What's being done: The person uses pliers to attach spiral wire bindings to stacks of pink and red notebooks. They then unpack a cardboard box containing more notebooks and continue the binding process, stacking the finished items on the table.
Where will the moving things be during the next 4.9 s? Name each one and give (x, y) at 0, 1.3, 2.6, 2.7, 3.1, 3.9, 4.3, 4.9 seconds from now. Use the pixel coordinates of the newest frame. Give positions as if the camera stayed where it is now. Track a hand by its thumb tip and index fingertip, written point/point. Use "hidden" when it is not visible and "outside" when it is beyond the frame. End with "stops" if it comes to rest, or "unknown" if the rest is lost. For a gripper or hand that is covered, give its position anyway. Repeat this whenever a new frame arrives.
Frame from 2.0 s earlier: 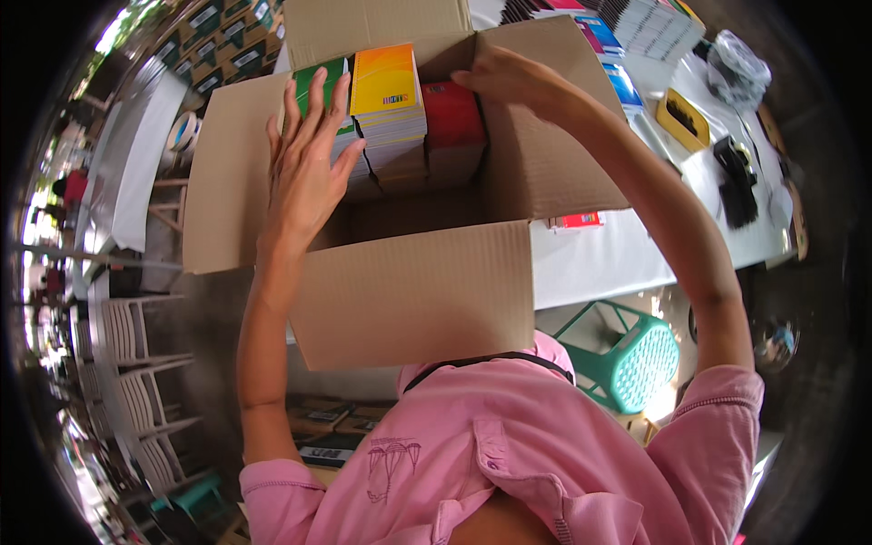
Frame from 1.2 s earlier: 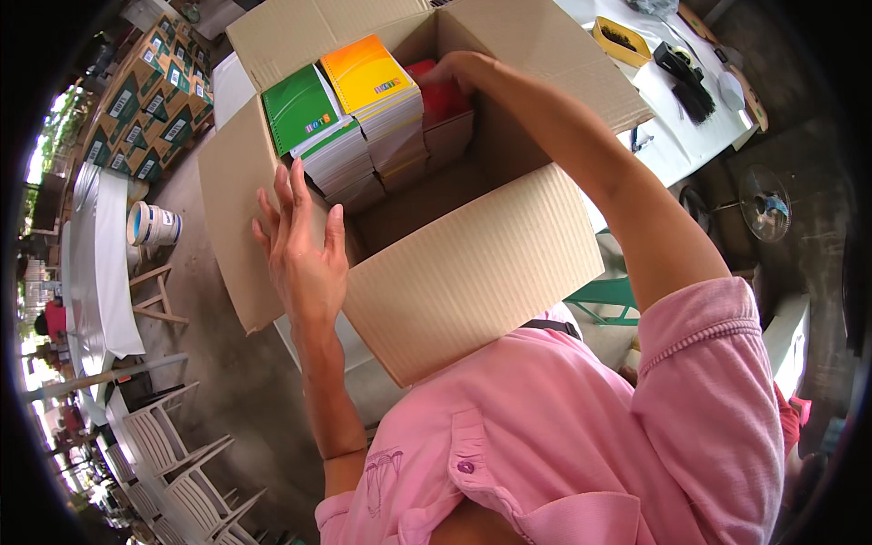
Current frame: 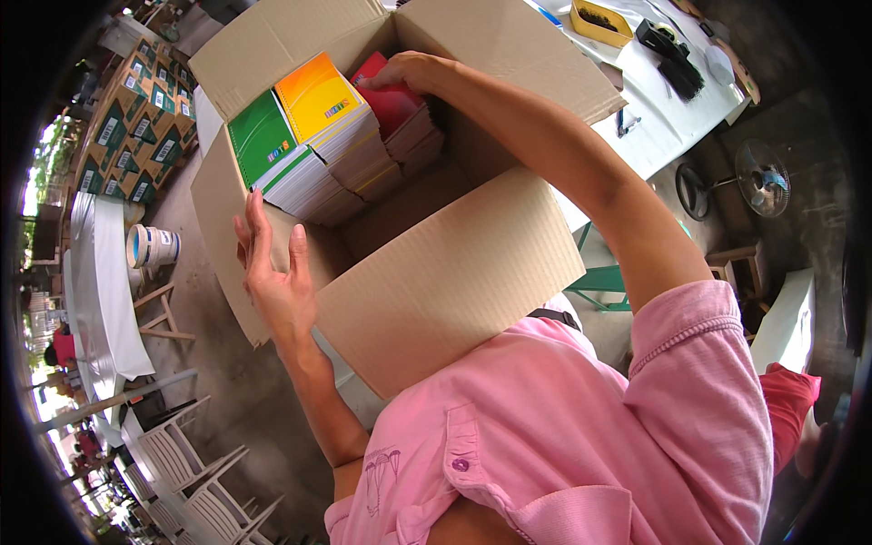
stack of red notebooks: (392, 101) (602, 94) (595, 104) stops
stack of red notebooks: (548, 148) (548, 148) (538, 141) (542, 145) (542, 142) (553, 130) (561, 150) (561, 150)
left hand: (297, 224)/(260, 190) (278, 253)/(252, 215) (552, 167)/(532, 184) (538, 159)/(532, 178) (525, 157)/(524, 166) (527, 156)/(533, 167) (581, 194)/(553, 177) (465, 329)/(446, 317)
right hand: (349, 88)/(373, 88) (606, 72)/(597, 78) (500, 131)/(504, 121) (505, 126)/(518, 121) (535, 119)/(537, 117) (523, 108)/(539, 118) outside (386, 90)/(386, 89)

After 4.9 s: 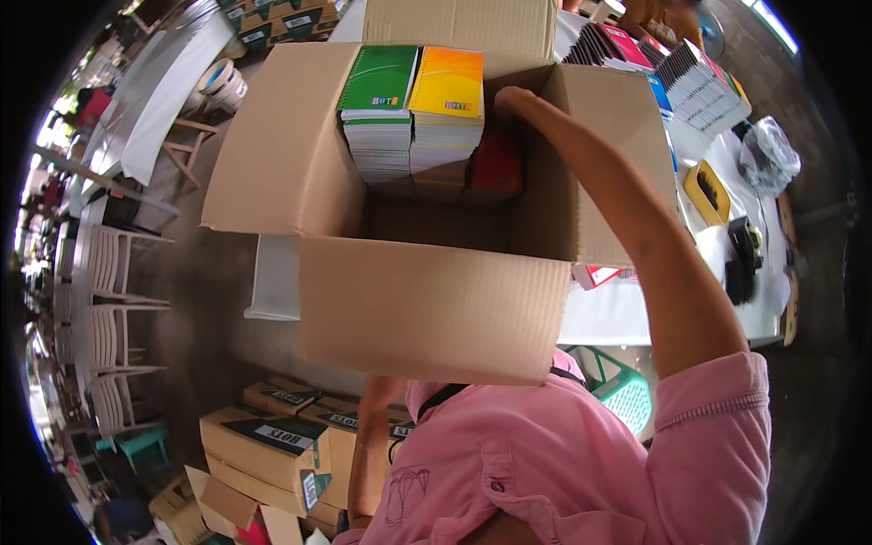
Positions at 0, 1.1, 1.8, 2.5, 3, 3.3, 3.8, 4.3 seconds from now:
thick stack of red notebooks: (496, 161) (495, 175) (494, 166) (501, 136) (635, 191) (665, 320) (659, 310) (659, 247)
thin red notebook: hidden hidden hidden hidden hidden hidden (635, 302) (600, 287)
left hand: (413, 355)/(406, 334) (319, 294)/(313, 263) (321, 289)/(318, 263) (208, 318)/(198, 283) (401, 247)/(420, 176) (625, 291)/(628, 284) (626, 303)/(627, 275) (590, 279)/(583, 256)
right hand: (500, 120)/(500, 118) (484, 145)/(485, 152) (475, 140)/(484, 140) (480, 124)/(503, 117) (681, 153)/(637, 136) (697, 318)/(664, 291) (683, 307)/(665, 295) (673, 233)/(657, 241)

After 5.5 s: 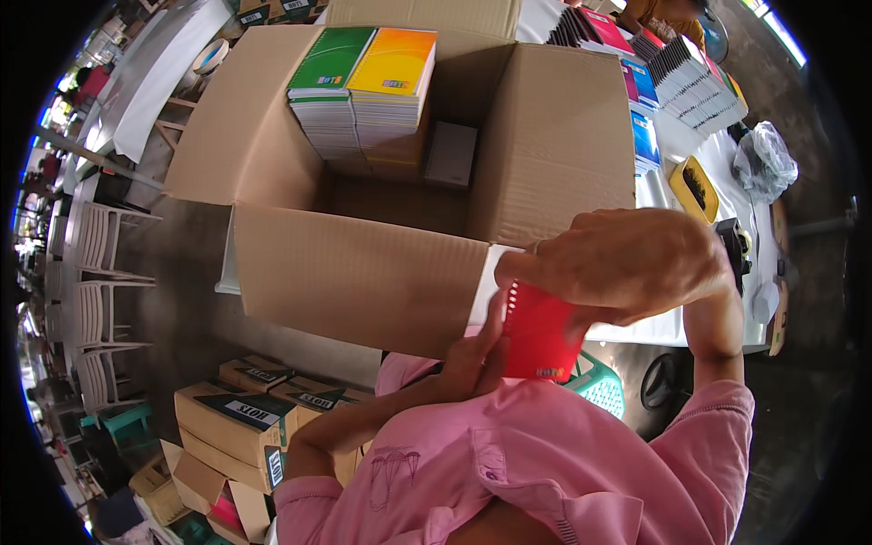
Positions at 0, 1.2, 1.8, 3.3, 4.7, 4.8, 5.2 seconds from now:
thin red notebook: (537, 331) (463, 171) (457, 183) (439, 170) hidden hidden hidden
stack of red notebooks: (451, 154) hidden hidden (423, 178) (672, 229) (645, 237) (604, 239)
left hand: (500, 345)/(491, 289) (253, 262)/(249, 232) (272, 248)/(278, 221) unknown
right hand: (579, 337)/(508, 278) (457, 131)/(460, 131) (463, 130)/(457, 140) (440, 122)/(429, 140) (679, 226)/(684, 207) (639, 227)/(640, 207) (582, 226)/(584, 217)

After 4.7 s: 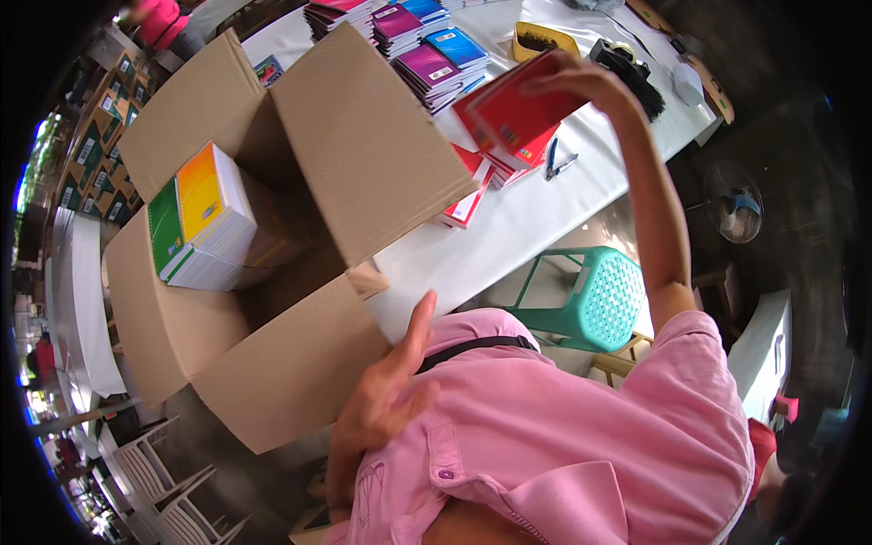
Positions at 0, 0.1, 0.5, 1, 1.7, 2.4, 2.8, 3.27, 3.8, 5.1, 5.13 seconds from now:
open cardboard box: (272, 232) (272, 232) (272, 232) (272, 232) (272, 232) (272, 232) (272, 232) (272, 232) (290, 247) (256, 278) (253, 282)
stack of red notebooks: (518, 106) (499, 136) (468, 169) (466, 172) (461, 159) stops
left hand: (436, 378)/(424, 306) (462, 321)/(437, 265) (425, 219)/(399, 226) (420, 192)/(397, 201) (388, 167)/(408, 172) (466, 196)/(434, 181) (388, 359)/(366, 345) (184, 447)/(168, 451) (201, 359)/(173, 332) (187, 365)/(158, 336) (186, 368)/(158, 340)
right hand: (524, 98)/(524, 75) (496, 128)/(491, 108) (458, 166)/(461, 154) (486, 122)/(491, 92) (578, 117)/(549, 130) (555, 105)/(561, 91) (388, 35)/(373, 34) (182, 197)/(222, 193) (312, 88)/(336, 26) (280, 205)/(276, 207) (276, 209)/(271, 210)

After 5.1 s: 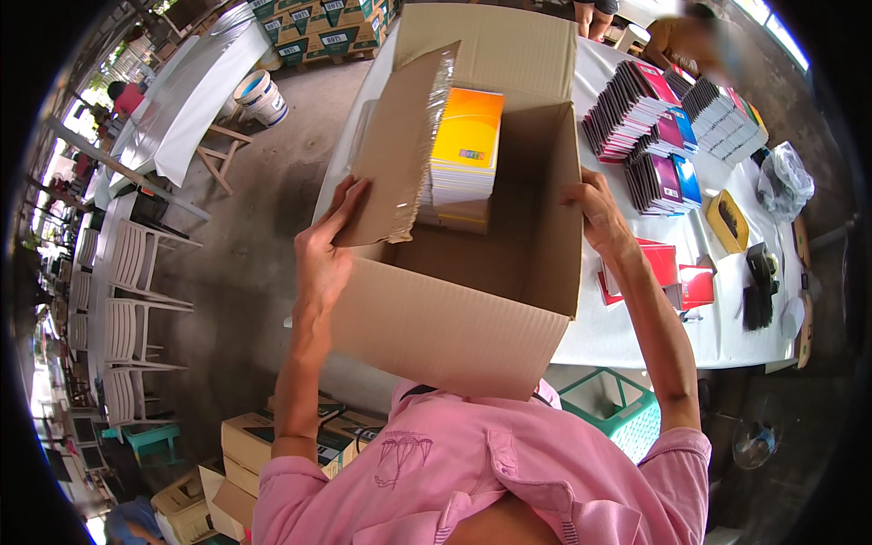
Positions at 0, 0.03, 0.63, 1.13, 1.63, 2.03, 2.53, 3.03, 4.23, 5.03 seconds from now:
open cardboard box: (463, 218) (457, 218) (348, 211) (357, 187) (400, 194) stops
teal plastic stool: (616, 411) (616, 411) (616, 411) (616, 411) (616, 411) (636, 428) (666, 404) stops
left hand: (349, 227)/(361, 178) (344, 229)/(354, 180) (242, 234)/(239, 209) (233, 231)/(227, 218) (344, 288)/(324, 235) (573, 288)/(575, 254) (548, 300)/(542, 274) (547, 301)/(542, 273) (415, 132)/(388, 129) (474, 121)/(446, 112)
right hand: (565, 195)/(558, 193) (560, 195)/(550, 190) (430, 169)/(428, 160) (432, 144)/(445, 152) (591, 390)/(584, 388) (605, 416)/(609, 411) (614, 411)/(615, 401) (634, 394)/(634, 386) (564, 216)/(565, 210) (621, 295)/(621, 291)

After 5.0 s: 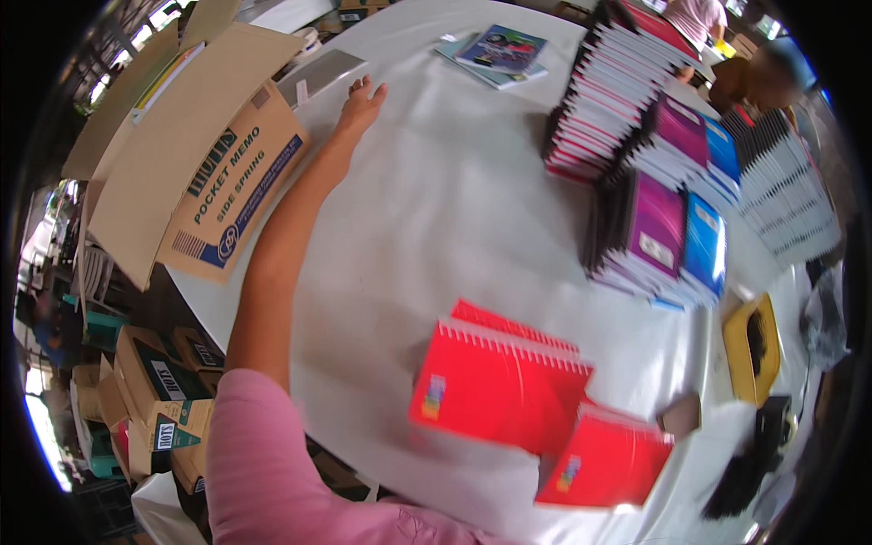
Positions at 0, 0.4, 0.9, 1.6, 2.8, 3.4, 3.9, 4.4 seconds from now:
blue-handled pliers: (601, 499) (601, 499) (643, 467) (662, 489) stops
black spiral wire: hidden hidden hidden hidden hidden (735, 445) (592, 495) (579, 499)
left hand: (386, 87)/(366, 76) (396, 358)/(409, 298) (460, 369)/(458, 312) (488, 337)/(488, 281) (541, 495)/(588, 463) (541, 491)/(582, 464) (549, 488)/(576, 457) (548, 493)/(581, 462)
right hand: (553, 391)/(559, 385) outside (605, 446)/(637, 431) (663, 428)/(659, 424) (543, 483)/(554, 484) (727, 453)/(731, 447) (594, 502)/(594, 494) (576, 503)/(582, 496)

